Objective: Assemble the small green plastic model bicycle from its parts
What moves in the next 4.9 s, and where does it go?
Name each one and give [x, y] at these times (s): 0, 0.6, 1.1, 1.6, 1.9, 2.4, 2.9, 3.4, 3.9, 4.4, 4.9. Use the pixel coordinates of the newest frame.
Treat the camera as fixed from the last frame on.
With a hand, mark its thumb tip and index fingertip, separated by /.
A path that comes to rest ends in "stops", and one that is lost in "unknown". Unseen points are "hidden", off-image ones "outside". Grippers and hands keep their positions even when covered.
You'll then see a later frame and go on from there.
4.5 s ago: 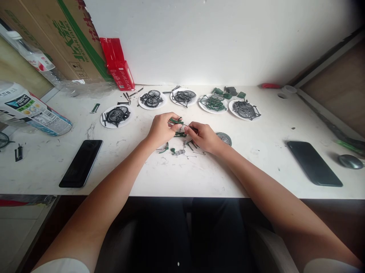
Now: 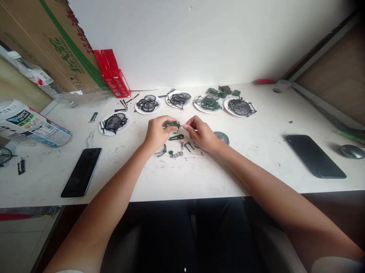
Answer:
green model bicycle frame: [172, 124] [172, 125] [173, 126] [173, 125] [171, 124] [171, 125] [171, 125] [170, 125] [173, 127] [173, 128] [179, 112]
small screwdriver: [189, 127] [189, 125] [189, 127] [190, 126] [189, 126] [189, 127] [189, 127] [190, 127] [192, 126] [191, 126] [199, 120]
left hand: [177, 126]/[178, 123] [177, 127]/[179, 123] [178, 128]/[180, 124] [179, 127]/[180, 124] [177, 126]/[178, 121] [178, 127]/[178, 124] [178, 128]/[177, 125] [177, 127]/[177, 124] [180, 127]/[179, 125] [183, 128]/[182, 124] [175, 120]/[165, 107]
right hand: [183, 125]/[188, 128] [184, 124]/[190, 128] [183, 123]/[186, 133] [187, 119]/[188, 131] [184, 124]/[188, 129] [184, 122]/[187, 131] [183, 125]/[188, 130] [183, 124]/[185, 132] [183, 124]/[185, 129] [183, 125]/[184, 129] [190, 117]/[190, 121]

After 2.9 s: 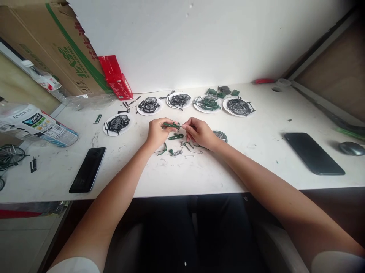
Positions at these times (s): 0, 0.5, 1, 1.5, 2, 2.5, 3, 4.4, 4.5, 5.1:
green model bicycle frame: [171, 125] [170, 125] [173, 126] [173, 127] [178, 112] [176, 112] [174, 118] [163, 114] stops
spoked model wheel with green fender: [220, 137] [220, 137] [220, 137] [220, 137] [220, 137] [220, 137] [220, 137] [205, 129] [202, 128] [195, 120]
spoked model wheel: hidden hidden hidden hidden hidden hidden hidden [208, 132] [205, 131] [197, 133]
small screwdriver: [188, 127] [189, 126] [190, 125] [189, 126] [196, 119] [196, 119] [193, 121] [212, 122] [209, 121] [206, 117]
left hand: [177, 128]/[177, 124] [177, 127]/[176, 123] [179, 127]/[179, 125] [182, 127]/[181, 123] [175, 120]/[164, 108] [171, 114]/[165, 108] [181, 124]/[178, 120] [173, 117]/[167, 115] stops
right hand: [181, 124]/[187, 129] [181, 123]/[184, 131] [182, 123]/[184, 128] [181, 124]/[183, 129] [188, 117]/[188, 120] [186, 117]/[187, 121] [185, 120]/[185, 122] [201, 129]/[208, 124] [197, 127]/[206, 123] [196, 116]/[202, 120]

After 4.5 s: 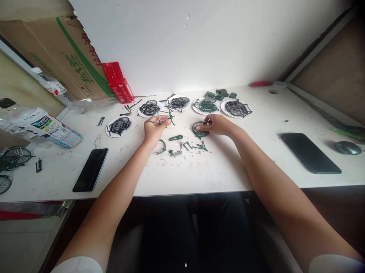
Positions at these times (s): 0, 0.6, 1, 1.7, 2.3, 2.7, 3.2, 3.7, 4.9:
green model bicycle frame: [163, 116] [163, 117] [163, 117] [163, 117] [166, 118] [164, 117] [168, 118] [170, 114] [170, 119]
spoked model wheel with green fender: [200, 129] [193, 121] [190, 120] [183, 123] [183, 122] [180, 121] [183, 124] [186, 120] [185, 124]
spoked model wheel: [201, 131] [193, 133] stops
small screwdriver: [208, 123] [204, 119] [199, 119] [193, 124] [193, 124] [197, 119] [193, 123] stops
left hand: [173, 120]/[167, 117] [174, 120]/[167, 116] [171, 118]/[166, 114] [173, 119]/[168, 115] [176, 121]/[175, 120] [177, 120]/[173, 117] [181, 124]/[178, 120] [173, 115]/[176, 116] [181, 126]/[180, 126]
right hand: [196, 128]/[204, 125] [195, 117]/[200, 122] [191, 122]/[193, 121] [183, 127]/[191, 128] [185, 125]/[191, 129] [188, 120]/[190, 116] [182, 122]/[190, 129] [186, 119]/[198, 126] [185, 121]/[190, 125]

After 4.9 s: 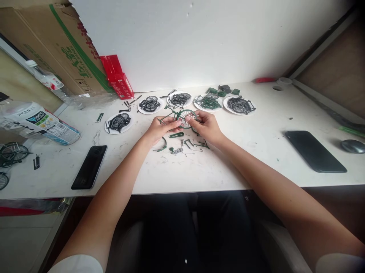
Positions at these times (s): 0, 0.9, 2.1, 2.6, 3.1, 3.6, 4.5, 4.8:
green model bicycle frame: [171, 115] [163, 112] [164, 112] [167, 114] [168, 114] [169, 115] stops
spoked model wheel with green fender: [187, 119] [175, 112] [176, 114] [181, 115] [181, 116] [182, 116] stops
small screwdriver: [196, 118] [195, 126] [195, 126] [194, 126] [193, 128] stops
left hand: [182, 122]/[181, 123] [175, 114]/[171, 117] [176, 114]/[172, 118] [181, 117]/[177, 120] [181, 117]/[178, 120] [182, 119]/[178, 121] [186, 125]/[182, 122] [186, 124]/[181, 121]
right hand: [186, 117]/[191, 122] [183, 129]/[188, 131] [186, 132]/[188, 132] [187, 120]/[190, 123] [187, 121]/[189, 124] [186, 121]/[189, 124] [186, 119]/[190, 122] [186, 121]/[190, 115]

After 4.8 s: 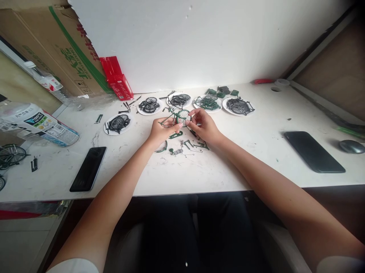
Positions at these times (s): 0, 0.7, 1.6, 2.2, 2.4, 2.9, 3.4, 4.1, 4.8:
small screwdriver: [192, 130] [192, 130] [192, 133] [188, 140] [189, 139] [189, 135] [192, 128] stops
left hand: [186, 125]/[181, 123] [185, 124]/[180, 122] [180, 120]/[175, 119] [180, 119]/[175, 119] [180, 119]/[175, 119] [180, 120]/[175, 120] [180, 122]/[177, 122] [182, 126]/[180, 125] [182, 126]/[180, 125]
right hand: [185, 122]/[190, 116] [186, 121]/[191, 114] [180, 139]/[183, 137] [182, 150]/[180, 143] [181, 150]/[180, 147] [179, 138]/[182, 140] [184, 124]/[183, 124] [188, 124]/[187, 124] [188, 123]/[188, 123]

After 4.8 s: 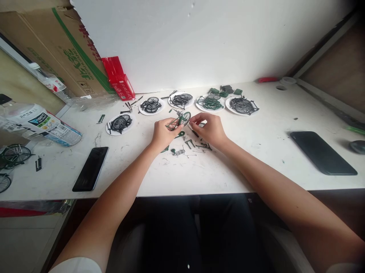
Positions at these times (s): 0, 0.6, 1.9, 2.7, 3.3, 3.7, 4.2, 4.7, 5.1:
right hand: [191, 123]/[190, 123] [189, 123]/[190, 124] [184, 124]/[189, 123] [188, 122]/[189, 124] [189, 115]/[191, 128] [186, 120]/[191, 125] stops

